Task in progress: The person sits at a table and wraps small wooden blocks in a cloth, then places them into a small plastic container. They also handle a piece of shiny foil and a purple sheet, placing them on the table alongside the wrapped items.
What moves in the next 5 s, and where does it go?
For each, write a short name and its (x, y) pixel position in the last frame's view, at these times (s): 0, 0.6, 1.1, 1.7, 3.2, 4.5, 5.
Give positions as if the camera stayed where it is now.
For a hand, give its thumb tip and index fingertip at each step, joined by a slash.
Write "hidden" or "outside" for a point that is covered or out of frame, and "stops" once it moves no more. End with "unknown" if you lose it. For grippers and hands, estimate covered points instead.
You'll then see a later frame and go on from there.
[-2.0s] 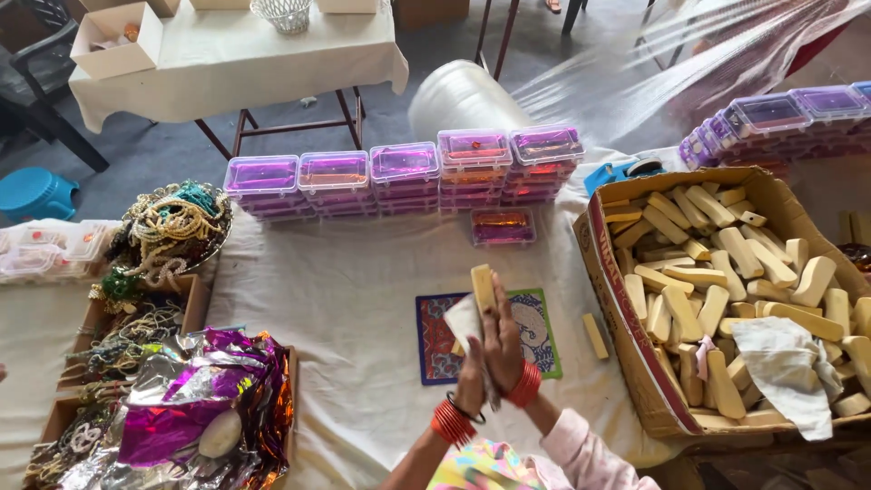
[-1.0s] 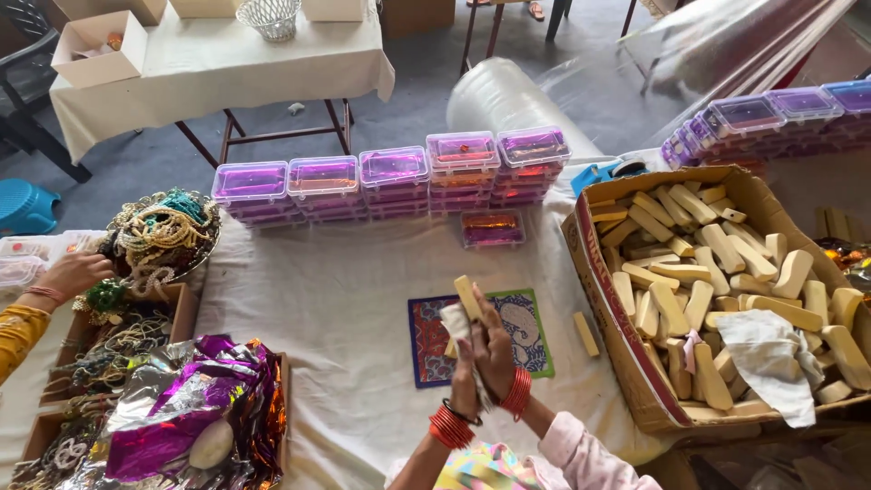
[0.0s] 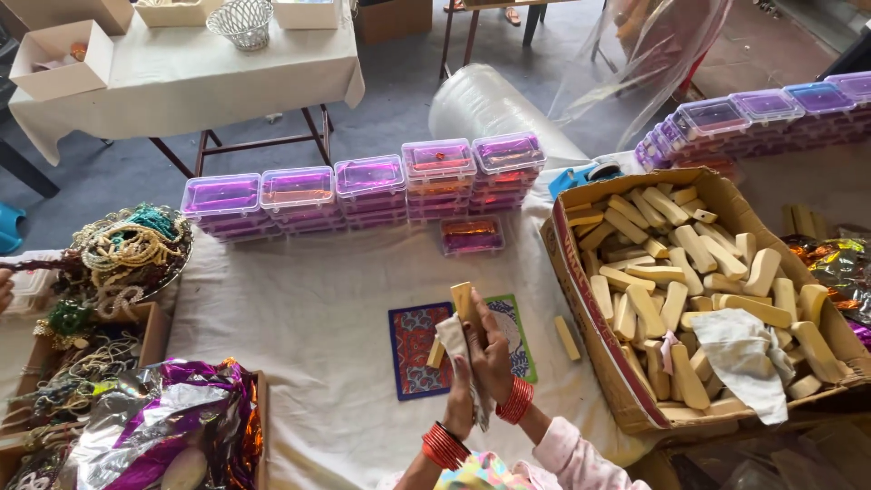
pale wooden block: (464, 305) (459, 294) (461, 297) (446, 325) (448, 295) (436, 347) (435, 319)
folded white cloth: (453, 340) (452, 341) (451, 341) (420, 319) (437, 329) (411, 317) (421, 332)
left hand: (452, 355)/(466, 331) (449, 357)/(467, 335) (451, 355)/(471, 334) (418, 339)/(451, 318) (429, 335)/(453, 317) (392, 328)/(430, 312) (415, 338)/(446, 322)
right hand: (468, 328)/(478, 289) (467, 328)/(474, 290) (468, 326)/(475, 289) (454, 345)/(463, 312) (448, 312)/(456, 282) (440, 364)/(446, 331) (449, 330)/(453, 300)

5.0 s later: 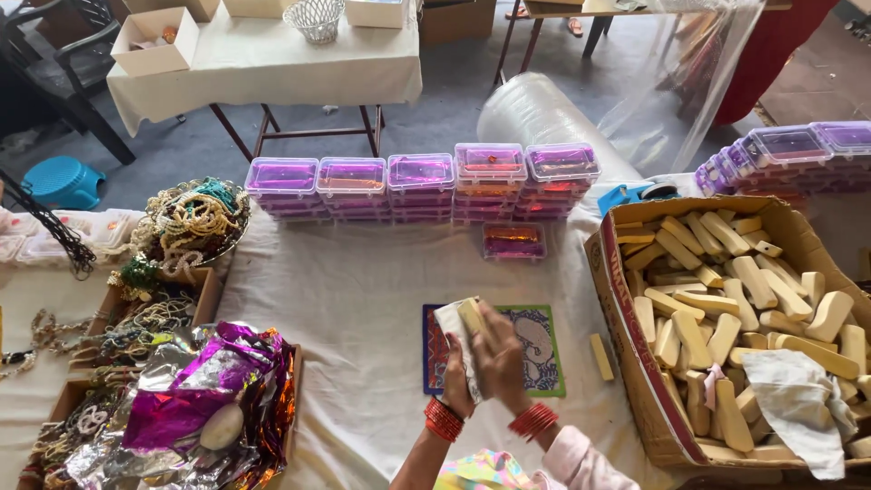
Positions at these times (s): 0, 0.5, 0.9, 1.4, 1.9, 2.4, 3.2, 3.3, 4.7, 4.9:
pale wooden block: (471, 320) (482, 305) (491, 300) (499, 314) (498, 307) (500, 301) (478, 340) (477, 326) (486, 313) (463, 339)
folded white cloth: (455, 332) (471, 342) (477, 329) (485, 338) (485, 329) (486, 328) (465, 306) (469, 304) (467, 320) (451, 311)
left hand: (448, 336)/(480, 325) (467, 348)/(495, 334) (471, 339)/(493, 326) (474, 343)/(502, 328) (476, 322)/(502, 315) (479, 328)/(506, 323) (442, 307)/(481, 302) (450, 316)/(485, 306) (453, 323)/(486, 316) (435, 321)/(466, 310)
right hand: (483, 332)/(491, 304) (487, 321)/(491, 288) (496, 317)/(499, 284) (494, 332)/(509, 295) (500, 315)/(505, 285) (505, 317)/(516, 285) (484, 355)/(489, 324) (487, 341)/(490, 310) (488, 326)/(496, 298) (470, 353)/(472, 320)

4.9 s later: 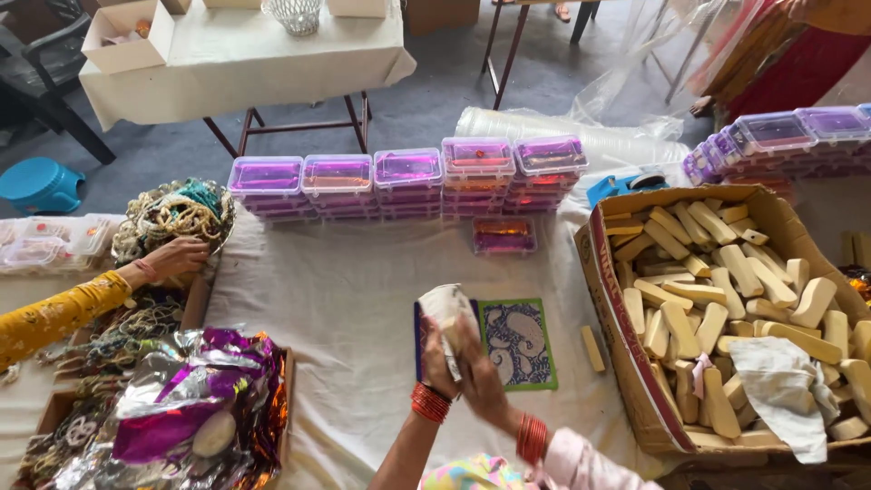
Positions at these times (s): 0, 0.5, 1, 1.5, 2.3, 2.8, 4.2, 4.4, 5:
pale wooden block: (455, 340) (458, 345) (465, 345) (513, 297) (472, 292) (483, 276) (465, 342) (494, 293) (494, 288)
folded white cloth: (442, 310) (445, 307) (450, 306) (460, 349) (456, 326) (475, 333) (447, 303) (484, 335) (482, 339)
left hand: (426, 321)/(457, 308) (423, 310)/(454, 294) (431, 306)/(462, 294) (435, 331)/(470, 324) (437, 323)/(466, 309) (462, 334)/(499, 324) (425, 321)/(460, 305) (473, 348)/(494, 327) (472, 349)/(490, 329)
right hand: (461, 354)/(463, 321) (465, 362)/(462, 330) (468, 366)/(473, 330) (510, 294)/(532, 267) (474, 303)/(479, 274) (486, 291)/(492, 260) (474, 365)/(477, 333) (499, 312)/(503, 281) (497, 307)/(504, 275)

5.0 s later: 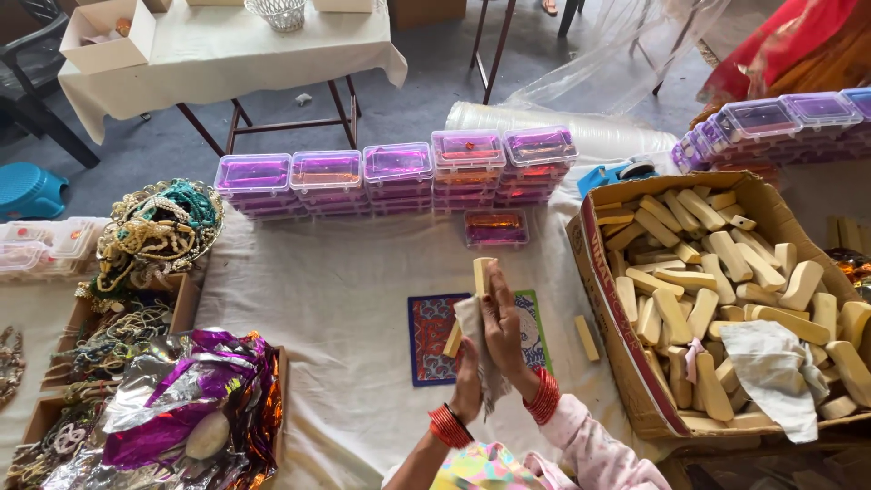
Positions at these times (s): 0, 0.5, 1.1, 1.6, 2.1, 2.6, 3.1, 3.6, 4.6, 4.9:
pale wooden block: (482, 279) (478, 278) (475, 282) (476, 292) (454, 326) (451, 336) (444, 343) (456, 330) (481, 278) (452, 337)
folded white cloth: (472, 331) (467, 330) (466, 332) (460, 326) (435, 303) (428, 295) (428, 299) (435, 300) (467, 324) (430, 302)
left hand: (462, 340)/(480, 320) (458, 334)/(474, 319) (460, 345)/(474, 326) (455, 340)/(474, 318) (421, 322)/(456, 306) (407, 308)/(448, 296) (403, 311)/(441, 297) (419, 317)/(456, 302) (458, 328)/(479, 313) (412, 310)/(447, 296)
right hand: (486, 297)/(491, 266) (477, 301)/(484, 267) (480, 308)/(482, 273) (479, 321)/(483, 285) (463, 351)/(467, 316) (457, 359)/(465, 322) (456, 363)/(462, 323) (464, 343)/(475, 308) (479, 295)/(493, 263) (454, 359)/(460, 324)

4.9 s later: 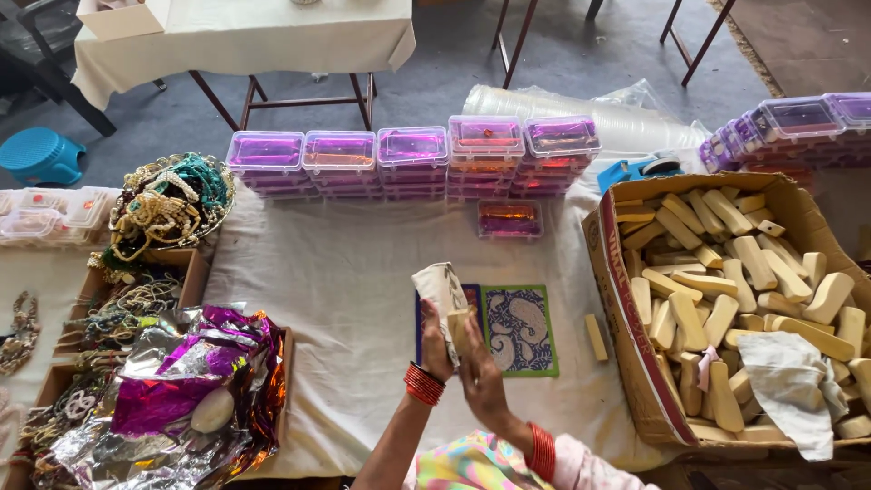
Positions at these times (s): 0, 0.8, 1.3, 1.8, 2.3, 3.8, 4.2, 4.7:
pale wooden block: (460, 333) (499, 281) (485, 287) (480, 300) (464, 323) (471, 317) (489, 274) (482, 283)
folded white cloth: (440, 295) (480, 325) (468, 316) (463, 300) (446, 289) (451, 296) (480, 331) (467, 321)
left hand: (420, 302)/(456, 291) (475, 337)/(493, 320) (466, 331)/(485, 309) (457, 325)/(481, 301) (430, 309)/(465, 293) (436, 309)/(477, 301) (468, 328)/(495, 317) (460, 325)/(483, 308)
right hand: (461, 355)/(469, 321) (499, 305)/(511, 268) (494, 312)/(498, 280) (480, 330)/(481, 303) (470, 350)/(474, 319) (477, 339)/(486, 306) (493, 297)/(502, 262) (484, 308)/(492, 274)

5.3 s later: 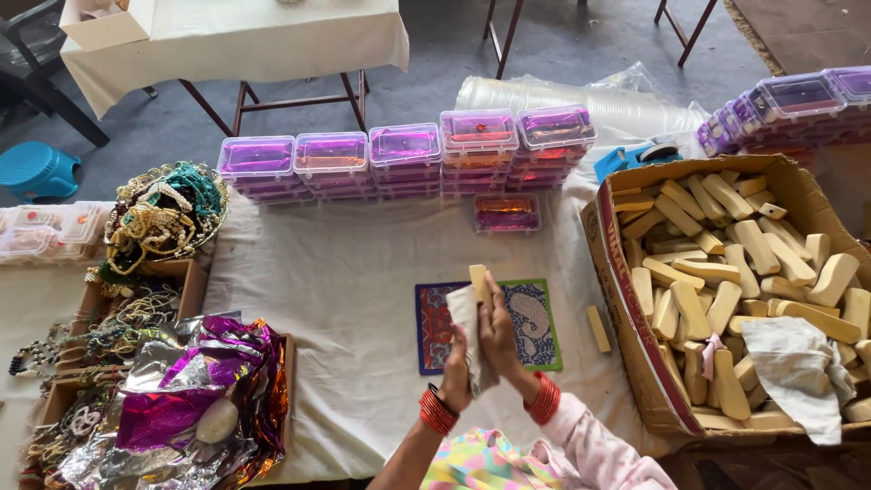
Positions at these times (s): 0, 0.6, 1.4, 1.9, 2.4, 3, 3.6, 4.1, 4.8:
pale wooden block: (479, 286) (486, 277) (481, 277) (498, 279) (483, 296) (483, 288) (483, 282) (486, 290) (486, 272)
folded white cloth: (464, 320) (474, 338) (470, 324) (483, 329) (466, 319) (471, 319) (470, 317) (469, 310) (474, 316)
left hand: (452, 325)/(482, 313) (451, 324)/(483, 315) (465, 332)/(479, 313) (476, 340)/(491, 326) (462, 334)/(479, 313) (466, 331)/(482, 311) (466, 336)/(479, 311) (462, 332)/(481, 312) (468, 329)/(486, 312)
right hand: (482, 304)/(491, 273) (492, 288)/(506, 258) (487, 300)/(494, 266) (495, 300)/(506, 274) (487, 322)/(495, 286) (491, 313)/(494, 277) (488, 311)/(486, 278) (490, 321)/(500, 289) (490, 304)/(500, 270)

